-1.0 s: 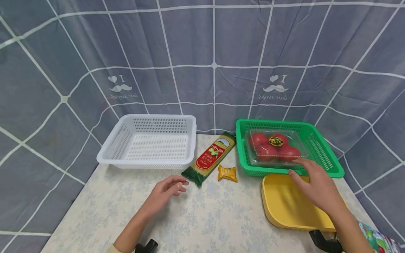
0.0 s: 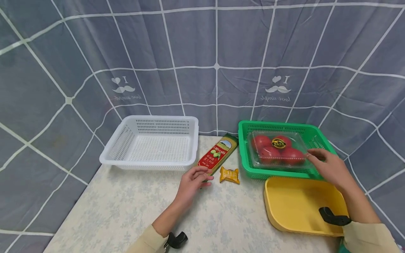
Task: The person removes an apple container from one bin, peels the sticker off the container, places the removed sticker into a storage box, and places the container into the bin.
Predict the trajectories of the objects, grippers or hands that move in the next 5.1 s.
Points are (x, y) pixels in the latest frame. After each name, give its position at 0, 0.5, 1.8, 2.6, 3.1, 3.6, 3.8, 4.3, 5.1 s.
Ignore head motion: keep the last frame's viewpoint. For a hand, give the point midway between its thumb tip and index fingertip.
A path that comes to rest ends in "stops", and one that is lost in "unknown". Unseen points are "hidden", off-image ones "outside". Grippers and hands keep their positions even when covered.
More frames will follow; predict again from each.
left hand: (206, 173) (224, 165) (247, 162) stops

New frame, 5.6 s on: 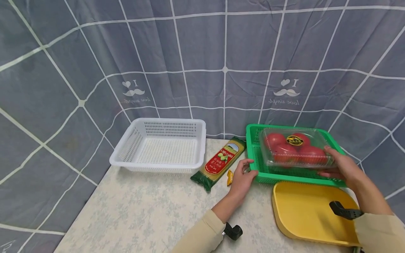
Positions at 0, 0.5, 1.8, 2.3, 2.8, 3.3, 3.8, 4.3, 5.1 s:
clear plastic container of red apples: (295, 148) (295, 146) (288, 150) (283, 153) (279, 161) (275, 166) (271, 174) (265, 181) (255, 190)
round black and yellow sticker: (294, 141) (294, 138) (288, 141) (283, 146) (279, 152) (276, 157) (271, 165) (266, 171) (256, 181)
left hand: (255, 166) (254, 165) (254, 164) (254, 165) (243, 159) (236, 159) (224, 169) (220, 172) (213, 180)
right hand: (324, 151) (327, 149) (318, 152) (313, 156) (309, 164) (307, 167) (305, 172) (300, 178) (293, 189)

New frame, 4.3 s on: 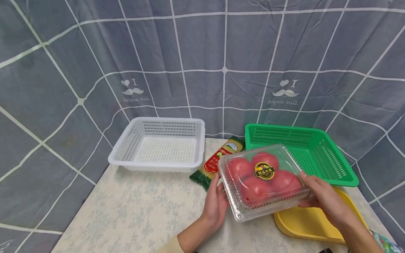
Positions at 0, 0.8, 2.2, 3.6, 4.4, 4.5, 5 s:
clear plastic container of red apples: (264, 181) (253, 190) (232, 214) (222, 219) stops
round black and yellow sticker: (265, 171) (255, 181) (230, 206) (223, 213) stops
left hand: (220, 172) (212, 180) (197, 197) (192, 197) (192, 193) stops
right hand: (298, 178) (291, 189) (265, 228) (260, 243) (262, 215) (262, 212) (253, 198)

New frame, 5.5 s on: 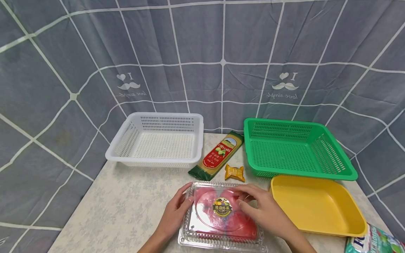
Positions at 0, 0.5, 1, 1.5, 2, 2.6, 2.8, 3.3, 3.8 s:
right hand: (232, 197) (220, 204) (220, 206) (221, 203) (221, 202) (222, 203) (223, 204) (226, 203) (228, 200)

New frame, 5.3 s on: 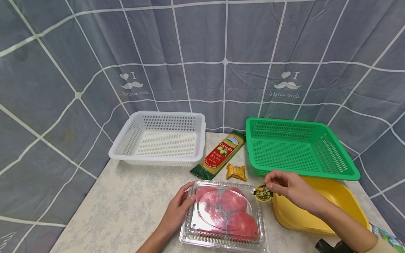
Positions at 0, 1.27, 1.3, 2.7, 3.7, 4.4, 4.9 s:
round black and yellow sticker: (263, 193) (297, 199) (298, 200) (303, 201) stops
right hand: (264, 186) (296, 192) (297, 192) (303, 198) (301, 195) (301, 195) (299, 191)

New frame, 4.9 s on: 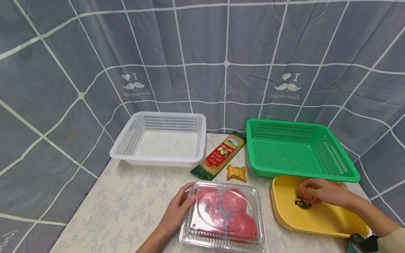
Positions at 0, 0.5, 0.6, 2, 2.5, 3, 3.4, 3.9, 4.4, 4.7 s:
right hand: (299, 192) (296, 188) (294, 186) (266, 199) (258, 204) (254, 206) stops

